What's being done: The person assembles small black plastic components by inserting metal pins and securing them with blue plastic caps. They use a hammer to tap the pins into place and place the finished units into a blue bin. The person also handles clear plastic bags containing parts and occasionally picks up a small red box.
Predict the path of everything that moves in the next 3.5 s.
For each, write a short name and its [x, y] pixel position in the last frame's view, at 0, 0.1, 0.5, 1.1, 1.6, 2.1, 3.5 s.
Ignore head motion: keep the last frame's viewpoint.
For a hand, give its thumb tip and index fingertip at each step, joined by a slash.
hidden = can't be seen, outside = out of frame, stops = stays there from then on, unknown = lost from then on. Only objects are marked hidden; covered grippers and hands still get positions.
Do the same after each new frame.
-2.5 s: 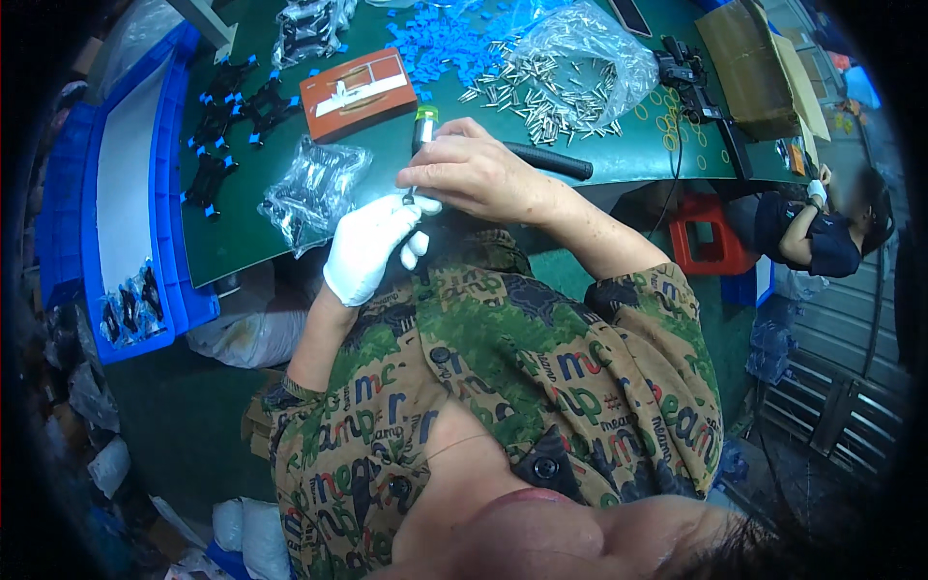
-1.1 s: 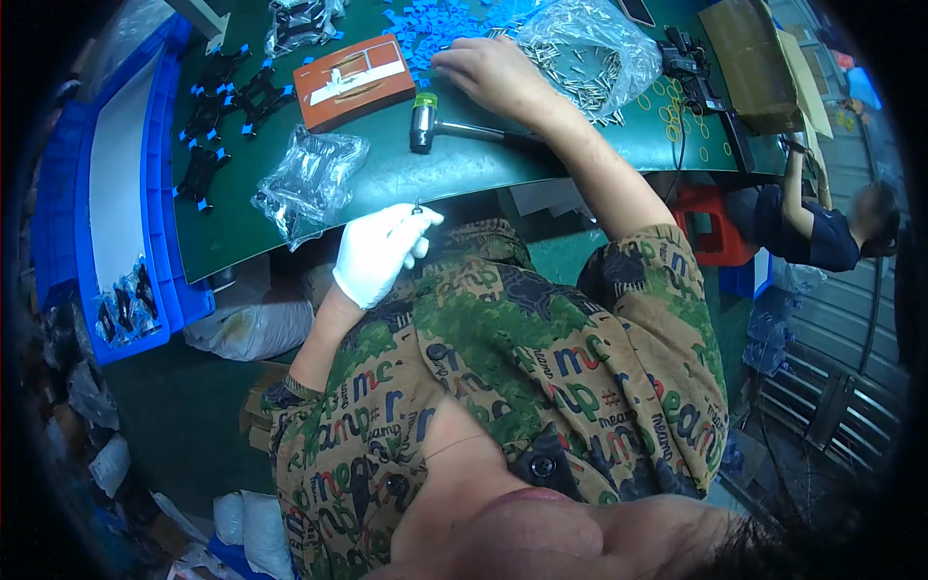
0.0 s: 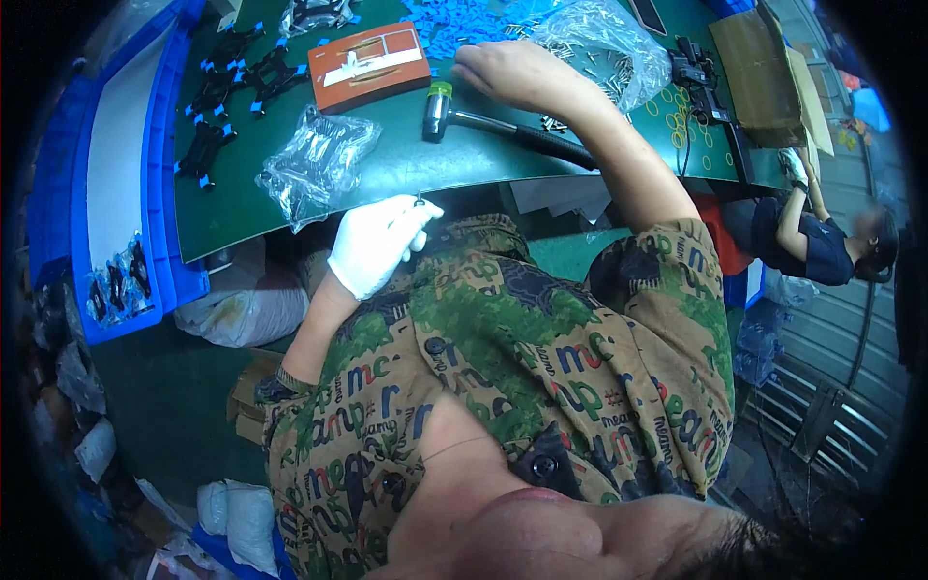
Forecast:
black X-shaped plastic bracket: [423, 232] [426, 239] [438, 256] [444, 271] [413, 251] [409, 213] [432, 217]
left hand: [425, 213]/[435, 217] [429, 222]/[436, 225] [439, 240]/[442, 244] [445, 263]/[442, 266] [399, 224]/[413, 227] [390, 192]/[406, 174] [422, 198]/[428, 187]
right hand: [456, 81]/[466, 74] [452, 124]/[455, 116] [448, 224]/[461, 214] [453, 255]/[469, 247] [461, 175]/[466, 167] [531, 96]/[523, 82] [428, 184]/[418, 163]

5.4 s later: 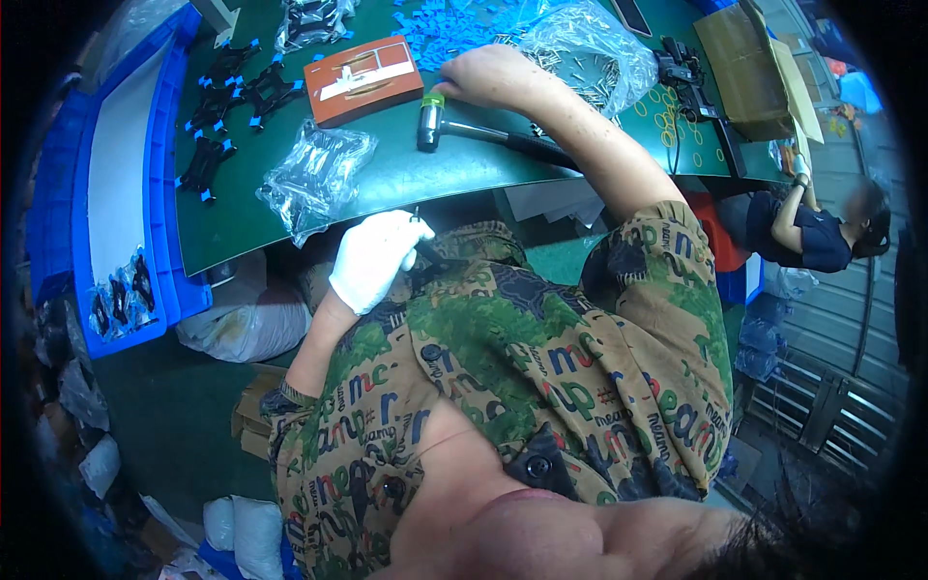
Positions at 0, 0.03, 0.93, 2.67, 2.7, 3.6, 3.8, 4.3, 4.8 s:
black X-shaped plastic bracket: [423, 257] [423, 256] [425, 257] [438, 264] [438, 264] [427, 280] [405, 266] [408, 230] [428, 266]
blue plastic cap: hidden hidden [451, 64] [434, 222] [434, 223] hidden hidden hidden hidden
left hand: [419, 231]/[425, 238] [419, 231]/[425, 238] [424, 238]/[427, 235] [430, 247]/[426, 253] [430, 246]/[427, 253] [424, 258]/[429, 259] [388, 240]/[404, 246] [390, 227]/[398, 229] [415, 294]/[441, 238]
right hand: [439, 87]/[456, 81] [439, 88]/[456, 82] [467, 65]/[460, 60] [450, 221]/[465, 217] [450, 223]/[465, 218] [438, 256]/[470, 267] [446, 205]/[446, 198] [504, 102]/[497, 89] [510, 110]/[511, 104]

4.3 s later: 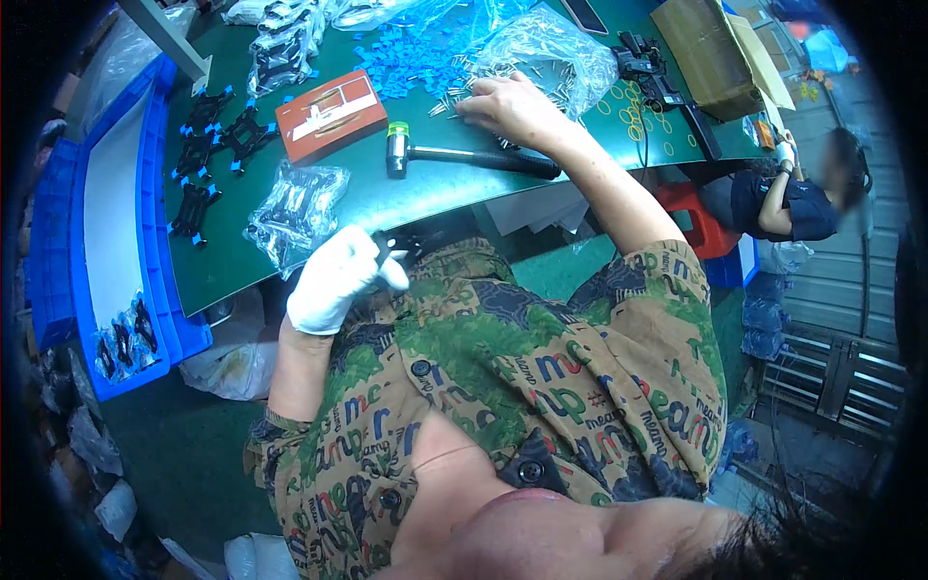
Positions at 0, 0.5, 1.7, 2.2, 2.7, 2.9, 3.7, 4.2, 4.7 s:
black X-shaped plastic bracket: [389, 255] [412, 288] [421, 248] [422, 247] [424, 247] [425, 245] [410, 248] [411, 272] [413, 276]
blue plastic cap: hidden hidden [436, 281] [434, 281] [435, 280] [436, 279] [408, 280] [403, 310] [401, 308]
metal pin: hidden hidden hidden hidden hidden hidden [391, 215] [392, 235] [397, 242]
left hand: [370, 254]/[380, 256] [402, 316]/[421, 259] [404, 236]/[411, 221] [404, 237]/[411, 222] [406, 236]/[412, 221] [406, 235]/[413, 221] [396, 231]/[391, 230] [398, 251]/[414, 251] [401, 263]/[409, 260]
right hand: [471, 120]/[463, 107] [478, 127]/[478, 120] [495, 133]/[492, 126] [488, 121]/[477, 110] [474, 100]/[474, 92] [473, 105]/[473, 97] [406, 230]/[410, 215] [408, 230]/[388, 222] [407, 243]/[397, 236]

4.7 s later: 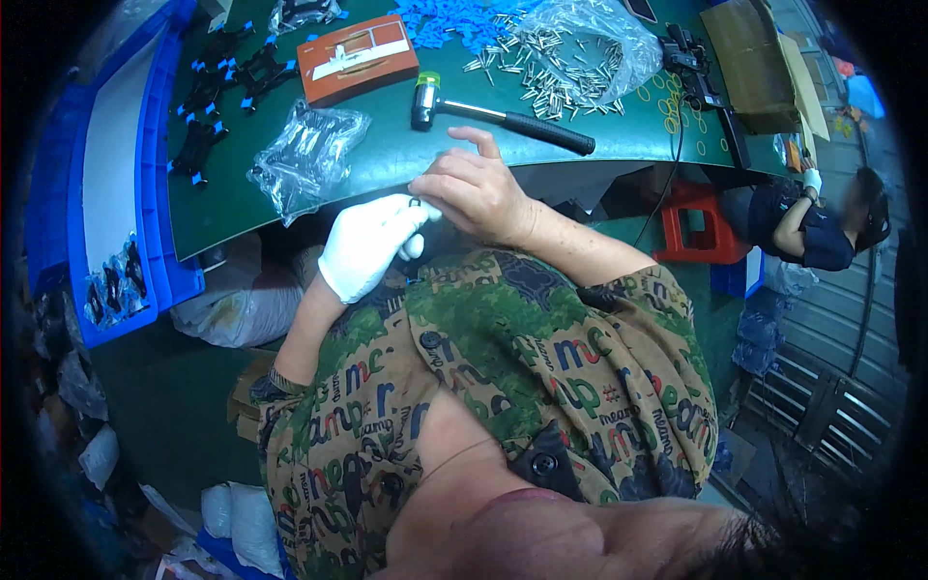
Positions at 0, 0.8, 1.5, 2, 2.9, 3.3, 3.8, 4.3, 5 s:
black X-shaped plastic bracket: [428, 236] [421, 228] [423, 231] [421, 232] [426, 241] [430, 247] [438, 257] stops
blue plastic cap: hidden hidden [466, 41] [453, 83] [429, 182] [426, 199] hidden hidden hidden
left hand: [418, 221]/[425, 219] [419, 209]/[427, 206] [420, 210]/[427, 207] [418, 214]/[429, 206] [424, 212]/[435, 222] [428, 221]/[436, 231] [438, 242]/[442, 246] [438, 252]/[438, 253] [443, 245]/[444, 252]
right hand: [426, 200]/[416, 192] [463, 30]/[463, 15] [475, 48]/[468, 43] [472, 319]/[462, 306] [440, 182]/[427, 185] [437, 204]/[426, 192] [445, 226]/[435, 221] [440, 238]/[436, 231] [451, 227]/[443, 220]

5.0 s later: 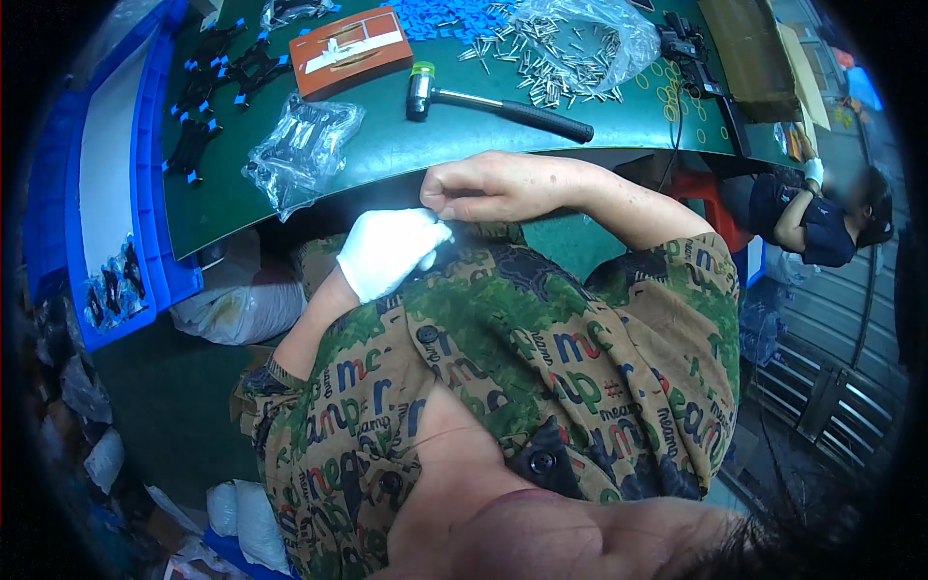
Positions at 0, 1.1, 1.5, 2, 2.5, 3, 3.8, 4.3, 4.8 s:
black X-shaped plastic bracket: [438, 249] [431, 261] [366, 195] [404, 191] [425, 193] [428, 194] [445, 215] [431, 204] [429, 204]
blue plastic cap: hidden hidden [394, 162] [448, 166] [467, 181] [470, 182] [488, 213] [472, 192] [469, 189]
blue plastic cap: hidden hidden [384, 232] [421, 225] [434, 231] [438, 230] [444, 259] [438, 248] [438, 251]
metal pin: hidden hidden hidden hidden hidden hidden [451, 137] [412, 158] [408, 161]
left hand: [441, 236]/[442, 243] [439, 239]/[444, 250] [339, 197]/[362, 151] [383, 175]/[399, 163] [396, 173]/[413, 167] [402, 173]/[418, 169] [429, 177]/[444, 174] [407, 170]/[425, 172] [399, 175]/[417, 172]
right hand: [448, 217]/[440, 210] [444, 246]/[421, 227] [514, 41]/[510, 30] [529, 42]/[532, 34] [538, 51]/[544, 45] [540, 35]/[552, 23] [446, 124]/[431, 116] [420, 155]/[419, 150] [427, 167]/[413, 157]

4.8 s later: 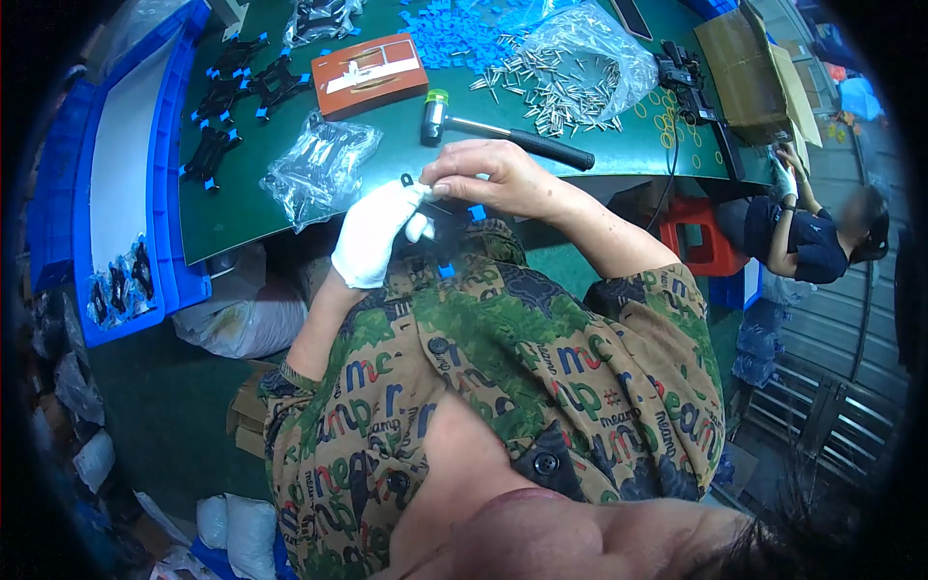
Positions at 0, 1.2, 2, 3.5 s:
black X-shaped plastic bracket: [439, 226] [439, 223] [433, 248] [431, 254]
blue plastic cap: [477, 213] hidden [471, 251] [467, 259]
blue plastic cap: [447, 271] [431, 258] [423, 283] [418, 285]
metal pin: [422, 184] [429, 188] [417, 203] [424, 207]
left hand: [412, 197]/[428, 196] [426, 205]/[425, 207] [421, 222]/[434, 226] [426, 231]/[432, 231]
right hand: [439, 190]/[426, 181] [440, 194]/[430, 188] [430, 204]/[414, 190] [480, 67]/[477, 56]

